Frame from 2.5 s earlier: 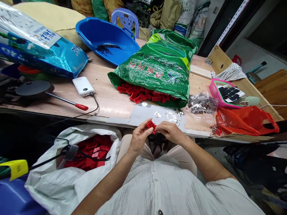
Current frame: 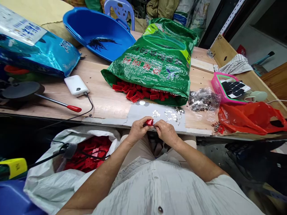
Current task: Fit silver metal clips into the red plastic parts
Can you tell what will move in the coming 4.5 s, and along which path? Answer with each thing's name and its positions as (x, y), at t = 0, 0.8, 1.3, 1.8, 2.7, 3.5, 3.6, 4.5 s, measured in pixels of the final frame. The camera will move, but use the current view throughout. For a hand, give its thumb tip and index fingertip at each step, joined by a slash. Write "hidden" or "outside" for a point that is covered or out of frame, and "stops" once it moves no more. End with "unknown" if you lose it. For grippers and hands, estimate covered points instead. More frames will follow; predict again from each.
red plastic part: (149, 122) (147, 129) (150, 132) hidden hidden hidden hidden hidden
small yellow-handled screwdriver: (154, 125) (154, 128) hidden hidden hidden (173, 118) (171, 116) (160, 127)
left hand: (153, 126)/(154, 120) (144, 125)/(143, 129) (147, 127)/(149, 128) unknown
right hand: (156, 127)/(154, 127) (154, 132)/(148, 123) (155, 129)/(149, 129) (170, 118)/(169, 115) (157, 97)/(157, 96) (170, 119)/(169, 118) (169, 118)/(169, 117) (156, 130)/(156, 130)

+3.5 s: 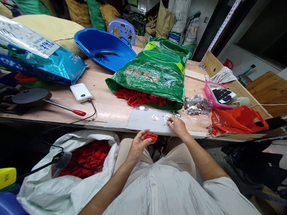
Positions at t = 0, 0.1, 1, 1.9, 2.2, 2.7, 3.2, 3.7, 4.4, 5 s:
red plastic part: (151, 138) (151, 137) (146, 136) (150, 142) (149, 143) (149, 143) (150, 140) (153, 141) (155, 143) (156, 143)
small yellow-handled screwdriver: (171, 121) (169, 120) (159, 129) hidden hidden hidden (158, 129) (162, 128) (163, 129) (165, 129)
left hand: (152, 139)/(149, 131) (152, 139)/(148, 130) (144, 132)/(147, 127) (148, 133)/(152, 138) (148, 133)/(152, 138) (149, 134)/(150, 137) (150, 131)/(150, 135) (153, 131)/(153, 136) (156, 133)/(155, 138) (156, 135)/(155, 136)
right hand: (168, 122)/(167, 121) (167, 121)/(167, 120) (155, 131)/(155, 131) (153, 137)/(151, 137) (153, 137)/(152, 138) (154, 137)/(151, 138) (155, 133)/(157, 133) (157, 133)/(159, 133) (157, 137)/(161, 134) (160, 137)/(161, 135)

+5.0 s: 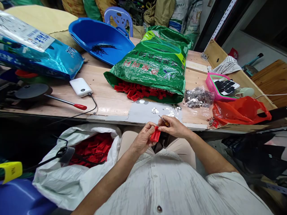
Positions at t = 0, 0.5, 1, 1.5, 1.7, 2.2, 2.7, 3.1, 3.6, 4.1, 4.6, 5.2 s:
red plastic part: (156, 134) (158, 137) (157, 128) (158, 129) (158, 129) (160, 131) (147, 127) (147, 125) (148, 125) (147, 123) (150, 124) (152, 123)
small yellow-handled screwdriver: (164, 121) (164, 125) (169, 123) (168, 123) (168, 124) (168, 125) (171, 115) (165, 113) (158, 111) (159, 109) (160, 116) (162, 117)
left hand: (155, 126)/(155, 128) (157, 127)/(157, 131) (163, 134)/(158, 123) (161, 132)/(159, 126) (161, 132)/(159, 126) (161, 135)/(159, 128) (150, 130)/(148, 121) (149, 127)/(146, 123) (149, 127)/(147, 120) (150, 125)/(147, 120) (155, 126)/(152, 120) (155, 126)/(152, 120)
right hand: (159, 129)/(160, 127) (160, 130)/(163, 129) (161, 126)/(165, 124) (161, 129)/(163, 123) (161, 129)/(162, 123) (163, 130)/(163, 124) (165, 119)/(165, 117) (164, 114)/(162, 114) (157, 111)/(158, 111) (158, 111)/(157, 110) (153, 122)/(155, 120) (156, 121)/(158, 121)

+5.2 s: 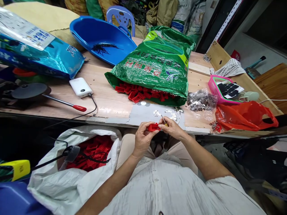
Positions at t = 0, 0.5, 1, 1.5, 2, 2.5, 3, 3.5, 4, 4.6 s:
red plastic part: (154, 127) (151, 122) (151, 121) (151, 122) (147, 124) (150, 129) (130, 132) hidden hidden hidden
small yellow-handled screwdriver: (164, 121) (161, 122) (158, 124) (156, 125) (160, 123) (156, 127) (161, 121) (165, 116) (168, 112) (165, 115)
left hand: (157, 130)/(155, 124) (154, 125)/(154, 120) (154, 125)/(155, 118) (155, 125)/(155, 119) (153, 127)/(151, 121) (147, 125)/(148, 126) (132, 130)/(130, 133) (119, 131)/(111, 124) (137, 102)/(136, 96) (145, 115)/(142, 112)
right hand: (158, 125)/(160, 125) (161, 123)/(157, 121) (160, 125)/(156, 125) (159, 127)/(155, 127) (161, 126)/(156, 123) (155, 131)/(150, 125) (158, 124)/(154, 123) (166, 112)/(166, 111) (166, 113)/(165, 113) (164, 117)/(163, 116)

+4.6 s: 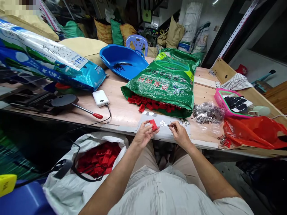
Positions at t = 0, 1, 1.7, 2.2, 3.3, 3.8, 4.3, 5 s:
red plastic part: (153, 125) (161, 137) (162, 142) (163, 144) (159, 148) (154, 139) (154, 139) (160, 141)
small yellow-handled screwdriver: (172, 126) (169, 139) (170, 139) (174, 136) (169, 141) (168, 124) (167, 124) (171, 133)
left hand: (153, 125)/(150, 121) (164, 141)/(163, 135) (162, 144)/(164, 139) (164, 146)/(166, 141) (162, 153)/(161, 145) (157, 143)/(154, 136) (158, 141)/(156, 136) (164, 143)/(163, 137)
right hand: (171, 127)/(170, 127) (169, 140)/(167, 141) (168, 140)/(166, 142) (168, 142)/(170, 140) (165, 150)/(166, 144) (167, 126)/(166, 124) (163, 128)/(164, 128) (163, 137)/(165, 137)

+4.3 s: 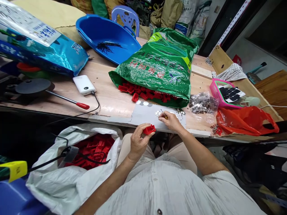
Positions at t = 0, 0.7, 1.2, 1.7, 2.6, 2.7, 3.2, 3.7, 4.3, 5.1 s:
red plastic part: (149, 130) (156, 131) (156, 130) (154, 124) (154, 122) (154, 122) (151, 122) (154, 128) (133, 132) hidden
small yellow-handled screwdriver: (163, 114) (167, 124) (169, 125) (165, 123) (159, 125) (159, 125) (162, 123) (161, 127) (167, 120) (173, 113)
left hand: (154, 132)/(151, 126) (160, 134)/(159, 128) (161, 134)/(157, 127) (158, 127)/(158, 122) (157, 126)/(158, 120) (156, 126)/(158, 120) (156, 125)/(153, 120) (152, 124)/(155, 124) (133, 130)/(132, 133) (137, 106)/(133, 97)
right hand: (159, 119)/(159, 119) (159, 127)/(161, 127) (162, 128)/(164, 128) (165, 125)/(161, 123) (162, 127)/(159, 127) (161, 127)/(159, 127) (164, 126)/(160, 124) (161, 130)/(156, 124) (168, 121)/(166, 120) (173, 112)/(172, 113)

